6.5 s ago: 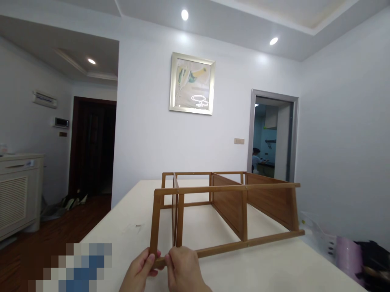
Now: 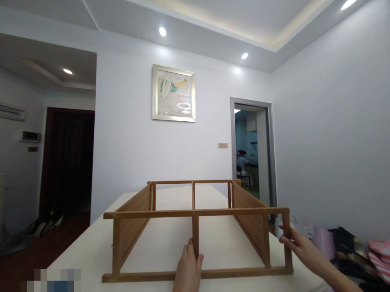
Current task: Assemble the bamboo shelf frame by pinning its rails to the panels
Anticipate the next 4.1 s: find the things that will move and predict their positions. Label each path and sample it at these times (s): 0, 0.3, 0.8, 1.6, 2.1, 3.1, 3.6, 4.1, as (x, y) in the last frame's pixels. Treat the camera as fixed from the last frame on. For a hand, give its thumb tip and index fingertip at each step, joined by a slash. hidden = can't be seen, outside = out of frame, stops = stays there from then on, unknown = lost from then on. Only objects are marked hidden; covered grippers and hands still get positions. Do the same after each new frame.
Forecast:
bamboo shelf frame: (194, 222) (187, 223) (178, 224) (178, 219) (180, 220) (181, 218) stops
left hand: (197, 253)/(192, 237) (191, 253)/(186, 238) (183, 253)/(178, 240) (176, 259)/(172, 246) unknown

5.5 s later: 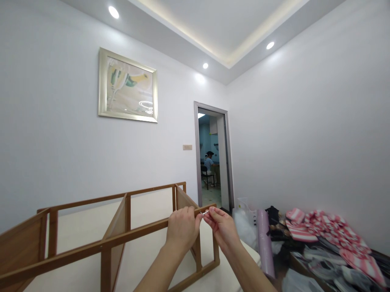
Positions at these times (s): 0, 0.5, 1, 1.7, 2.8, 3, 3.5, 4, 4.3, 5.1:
bamboo shelf frame: (118, 239) (118, 239) (118, 239) (119, 239) (118, 240) (119, 240) (119, 240) (119, 240) (120, 241) (127, 243)
small metal hex key: (205, 213) (205, 214) (204, 215) (204, 215) (204, 216) (204, 217) (202, 217) (202, 216) (203, 213) (212, 209)
left hand: (199, 212)/(194, 215) (199, 212)/(194, 216) (200, 212)/(194, 217) (200, 213)/(194, 217) (200, 211)/(193, 217) (200, 211)/(193, 217) (195, 212)/(194, 217) (193, 212)/(194, 217) (182, 219)/(186, 209) (116, 239)/(119, 243)
right hand: (210, 207)/(211, 209) (211, 211)/(212, 212) (209, 213)/(211, 215) (211, 209)/(212, 212) (208, 211)/(210, 214) (207, 216)/(206, 220) (204, 219)/(201, 223) (203, 218)/(200, 223) (204, 217)/(201, 219) (212, 210)/(211, 214)

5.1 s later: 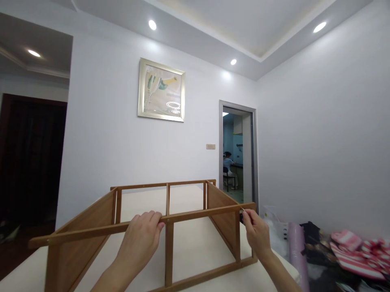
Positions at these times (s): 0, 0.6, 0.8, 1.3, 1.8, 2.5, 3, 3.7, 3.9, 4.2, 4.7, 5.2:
small metal hex key: (243, 210) (208, 226) (181, 223) (179, 221) (180, 220) (179, 220) (181, 220) (181, 218) (181, 219) (180, 220) (179, 222) (200, 204)
left hand: (159, 219)/(161, 223) (169, 219)/(170, 220) (172, 220)/(172, 219) (174, 220)/(173, 219) (175, 220)/(173, 220) (174, 220)/(174, 219) (176, 219)/(175, 219) (177, 218)/(175, 221) (177, 218)/(175, 220) (174, 218)/(175, 219) (139, 221)/(139, 209) (81, 238)/(93, 223)
right hand: (243, 211)/(241, 215) (212, 228)/(208, 229) (187, 228)/(182, 232) (185, 226)/(179, 229) (188, 225)/(180, 225) (186, 224)/(179, 232) (188, 224)/(180, 222) (188, 218)/(186, 225) (188, 221)/(186, 229) (184, 224)/(180, 227) (185, 225)/(181, 225) (203, 207)/(200, 202)

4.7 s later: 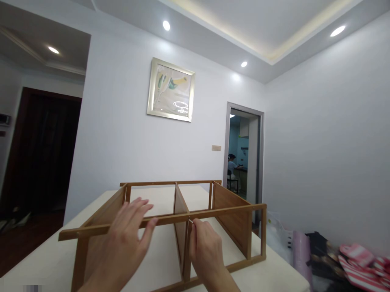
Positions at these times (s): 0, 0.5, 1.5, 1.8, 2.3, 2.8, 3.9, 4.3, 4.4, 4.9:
bamboo shelf frame: (181, 222) (183, 218) (184, 215) (184, 214) (183, 215) (182, 216) (188, 216) stops
small metal hex key: (191, 221) (209, 205) hidden hidden hidden (131, 231) (136, 246) (202, 249) (197, 253) (174, 275)
left hand: (153, 218)/(153, 205) (99, 230)/(109, 216) (129, 236)/(139, 221) (129, 236)/(139, 221) (128, 235)/(139, 220) (128, 235)/(139, 221) (121, 255)/(114, 233) outside/(123, 274) outside/(123, 281) outside
right hand: (197, 225)/(192, 225) (213, 208)/(210, 203) (138, 239)/(131, 241) (138, 240)/(130, 238) (136, 242)/(131, 240) (138, 237)/(131, 240) (145, 252)/(138, 257) (201, 256)/(199, 258) (198, 259)/(196, 262) (181, 275)/(176, 282)

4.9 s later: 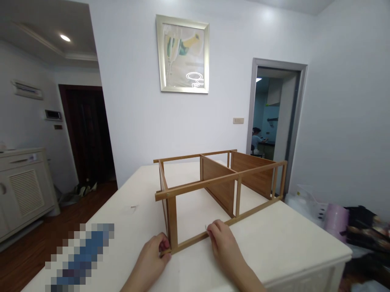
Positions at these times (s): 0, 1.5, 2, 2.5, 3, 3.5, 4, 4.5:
bamboo shelf frame: (217, 184) (210, 180) (209, 179) stops
small metal hex key: (207, 230) (168, 239) (167, 231) stops
left hand: (164, 254)/(168, 250) (167, 232)/(165, 228) (167, 234)/(163, 225) (167, 233)/(162, 224) (167, 233)/(162, 224) (168, 232)/(164, 223) (168, 230)/(164, 223) (161, 224)/(163, 221)
right hand: (213, 231)/(209, 235) (177, 238)/(173, 241) (174, 229)/(169, 231) (173, 229)/(168, 231) (172, 230)/(170, 231) (173, 228)/(171, 231) (176, 230)/(173, 232) (175, 230)/(172, 236)

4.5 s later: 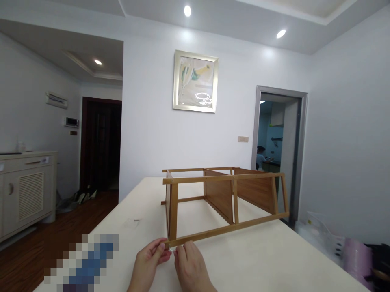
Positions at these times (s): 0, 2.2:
bamboo shelf frame: (219, 195) (202, 202)
small metal hex key: (172, 252) (215, 245)
left hand: (166, 241)/(167, 239) (185, 251)/(186, 237)
right hand: (179, 251)/(176, 256) (228, 250)/(219, 251)

